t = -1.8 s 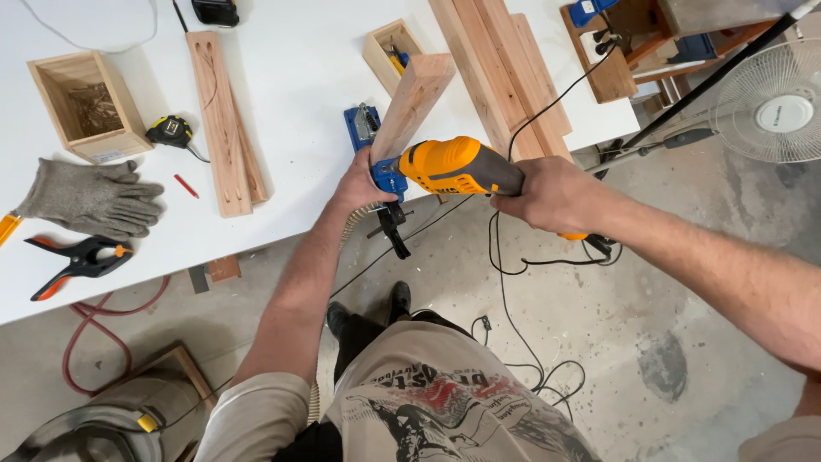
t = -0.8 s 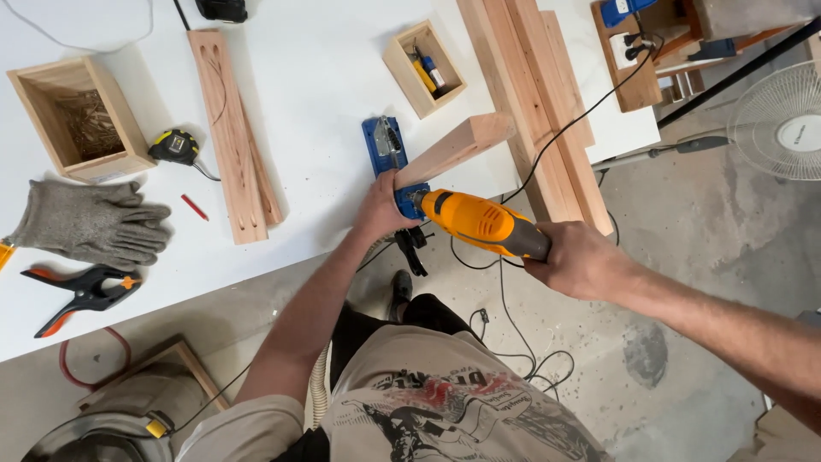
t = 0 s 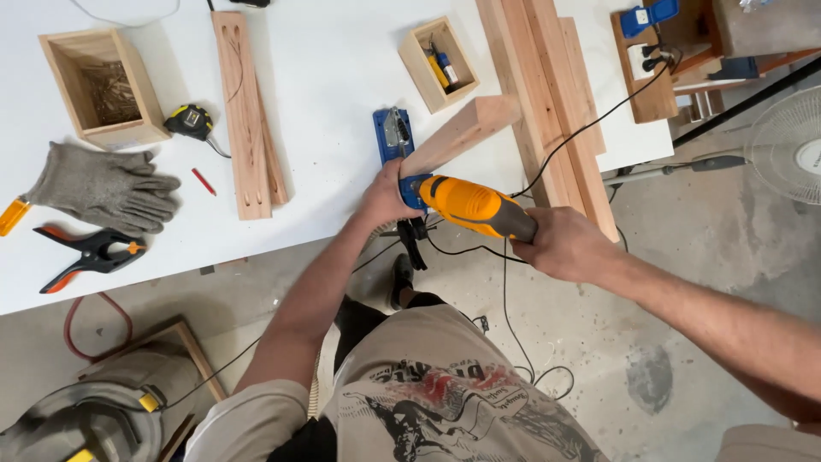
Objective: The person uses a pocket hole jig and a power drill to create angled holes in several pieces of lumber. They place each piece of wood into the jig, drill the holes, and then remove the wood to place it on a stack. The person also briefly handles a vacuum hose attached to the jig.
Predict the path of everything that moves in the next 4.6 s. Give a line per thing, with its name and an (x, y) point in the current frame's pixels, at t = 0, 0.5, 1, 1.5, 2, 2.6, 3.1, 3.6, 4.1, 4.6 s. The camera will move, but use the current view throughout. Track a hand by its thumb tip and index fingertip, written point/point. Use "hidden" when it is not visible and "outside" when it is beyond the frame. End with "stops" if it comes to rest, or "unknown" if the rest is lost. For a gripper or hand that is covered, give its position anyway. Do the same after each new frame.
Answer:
orange corded power drill: (471, 205) (506, 213) (528, 214) (516, 208) (499, 208) (494, 209) (489, 206) (484, 200) (593, 220) (572, 168)
short piece of lumber: (457, 133) (448, 122) (445, 120) (447, 123) (453, 131) (462, 148) (464, 149) (455, 128) (444, 128) (418, 123)
right hand: (515, 249)/(534, 251) (566, 269)/(575, 270) (587, 274)/(593, 277) (569, 262)/(577, 263) (545, 253)/(566, 257) (544, 249)/(562, 245) (541, 245)/(556, 238) (537, 242)/(552, 240) (664, 292)/(681, 284) (578, 214)/(571, 213)

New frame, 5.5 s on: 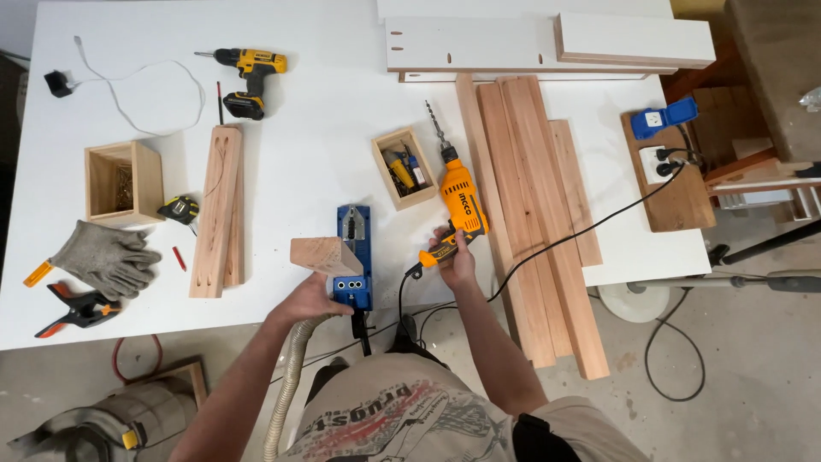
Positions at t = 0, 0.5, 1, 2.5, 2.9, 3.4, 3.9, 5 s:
short piece of lumber: (327, 258) (330, 254) (336, 252) (210, 212) (214, 199) (214, 205) (206, 213) (206, 213)
short piece of lumber: (576, 193) (576, 193) (576, 193) (576, 193) (576, 193) (573, 197) (565, 190) (565, 301)
left hand: (353, 317)/(337, 265) (355, 273)/(333, 275) (350, 278)/(346, 267) (231, 249)/(200, 232) (239, 228)/(194, 211) (244, 235)/(180, 222) (295, 302)/(255, 290) (300, 305)/(284, 284)
right hand: (457, 228)/(442, 228) (352, 237)/(344, 224) (328, 198)/(342, 208) (287, 420)/(296, 400) (407, 418)/(409, 408) (595, 269)/(592, 263) (596, 241)/(601, 236) (559, 410)/(517, 379)

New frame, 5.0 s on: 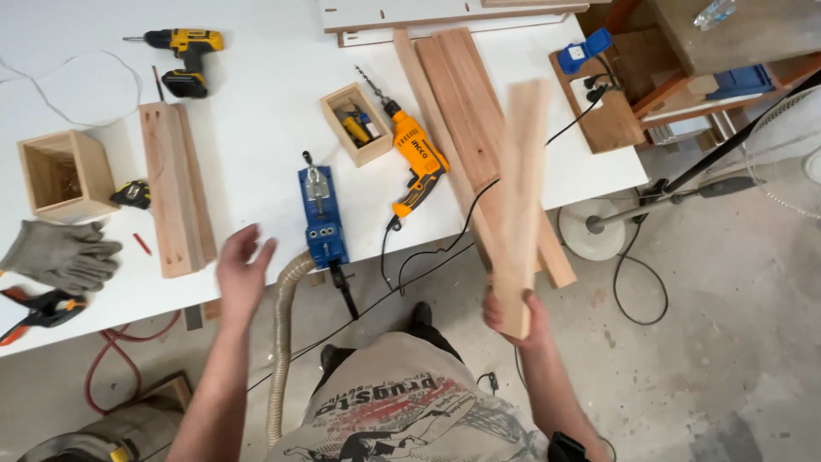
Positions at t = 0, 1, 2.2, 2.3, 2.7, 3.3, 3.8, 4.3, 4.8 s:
short piece of lumber: (521, 208) (247, 197) (273, 231) (270, 222) (275, 218) (286, 231) (296, 228) (300, 223) (268, 236)
left hand: (273, 243)/(253, 226) (200, 232)/(252, 186) (196, 156)/(185, 132) (182, 141)/(169, 120) (130, 132)/(167, 125) (178, 182)/(177, 154) (263, 249)/(245, 200) (254, 242)/(255, 215) (100, 181)/(204, 190)
right hand: (528, 293)/(489, 279) (274, 327)/(276, 283) (286, 344)/(284, 311) (286, 344)/(282, 313) (317, 312)/(278, 329) (319, 313)/(282, 336) (328, 308)/(287, 326) (329, 305)/(290, 322) (311, 339)/(289, 320)

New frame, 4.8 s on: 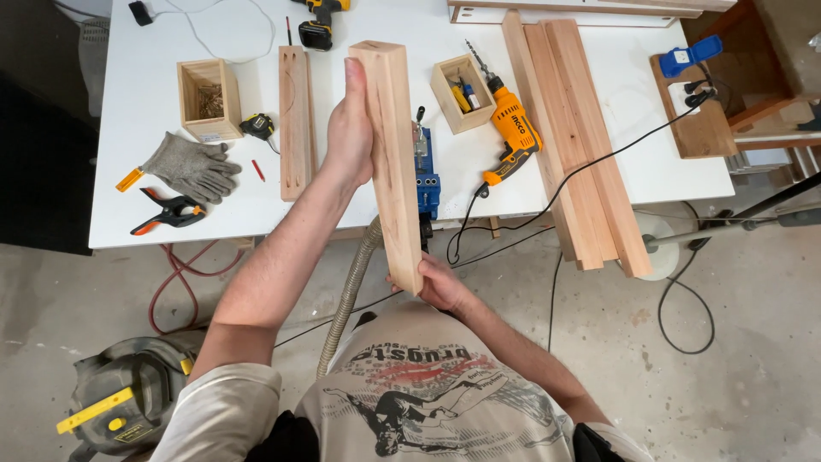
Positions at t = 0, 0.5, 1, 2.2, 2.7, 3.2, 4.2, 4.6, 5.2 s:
short piece of lumber: (393, 169) (371, 179) (377, 166) (598, 173) (564, 132) (504, 149) (430, 136) stops
left hand: (349, 60)/(400, 95) (360, 94)/(400, 105) (367, 120)/(396, 94) (405, 173)/(402, 173) (417, 192)/(399, 203) (402, 174)/(413, 164) (417, 194)/(411, 166) (415, 194)/(408, 167) (421, 205)/(409, 166)
right hand: (421, 266)/(393, 252) (407, 274)/(398, 260) (403, 268)/(401, 251) (493, 175)/(504, 157) (475, 147)/(479, 138) (450, 163)/(449, 161) (418, 195)/(426, 168) stops

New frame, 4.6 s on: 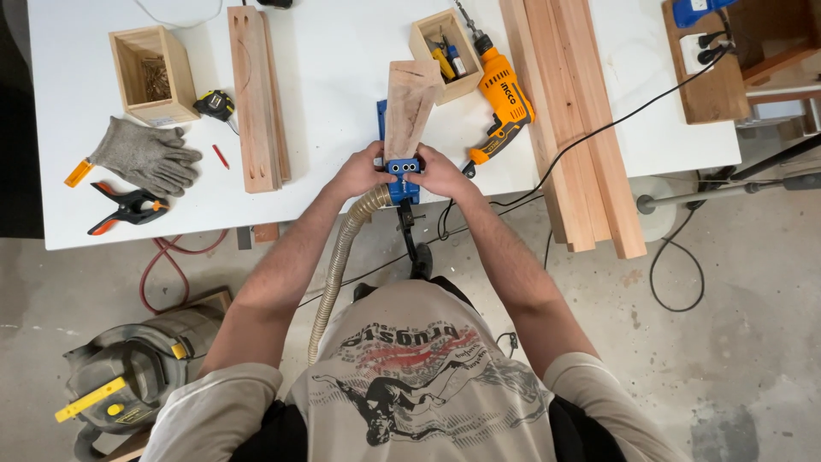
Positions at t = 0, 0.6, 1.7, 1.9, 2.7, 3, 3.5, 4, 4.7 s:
orange corded power drill: (505, 91) (505, 91) (505, 91) (505, 91) (505, 91) (505, 91) (505, 91) (508, 86) (580, 259)
short piece of lumber: (409, 109) (406, 113) (408, 115) (407, 115) (405, 121) (404, 127) (408, 137) (400, 137) (420, 114)
left hand: (397, 179)/(389, 147) (403, 192)/(390, 148) (403, 185)/(389, 152) (402, 185)/(388, 152) (405, 182)/(397, 150) (406, 181)/(394, 150) (406, 185)/(396, 156) (415, 203)/(396, 154) (409, 203)/(388, 148)
right hand: (399, 178)/(408, 152) (399, 180)/(406, 153) (400, 180)/(408, 157) (400, 181)/(407, 154) (416, 117)/(418, 109) (397, 78)/(388, 86) (459, 119)/(458, 112) (507, 111)/(492, 116) (605, 323)/(600, 326)

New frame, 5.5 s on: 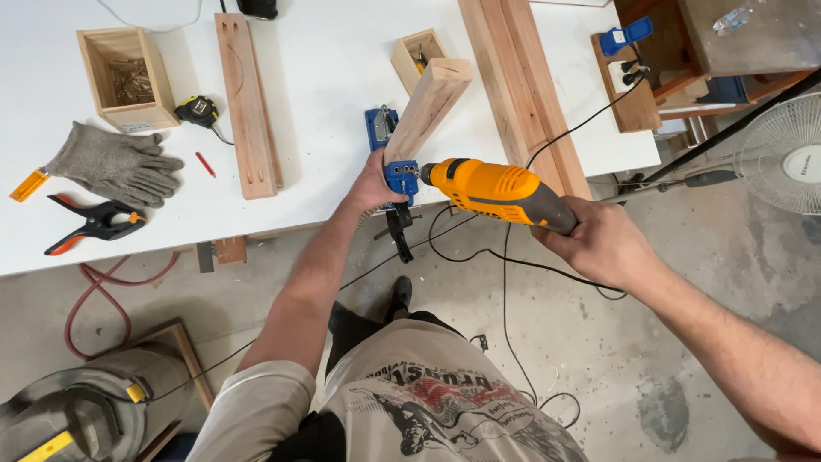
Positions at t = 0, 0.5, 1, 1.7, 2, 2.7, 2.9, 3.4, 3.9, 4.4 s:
orange corded power drill: (494, 190) (470, 180) (460, 171) (451, 169) (445, 164) (442, 163) (440, 163) (496, 177) (497, 169) (478, 167)
short piece of lumber: (427, 109) (432, 109) (433, 108) (440, 119) (445, 123) (448, 124) (442, 115) stops
right hand: (545, 234)/(559, 236) (520, 219)/(535, 225) (505, 209)/(528, 219) (496, 211)/(519, 217) (489, 216)/(510, 217) (486, 214)/(506, 211) (491, 204)/(511, 208) (551, 220)/(564, 215) (549, 210)/(561, 217) (527, 212)/(544, 217)

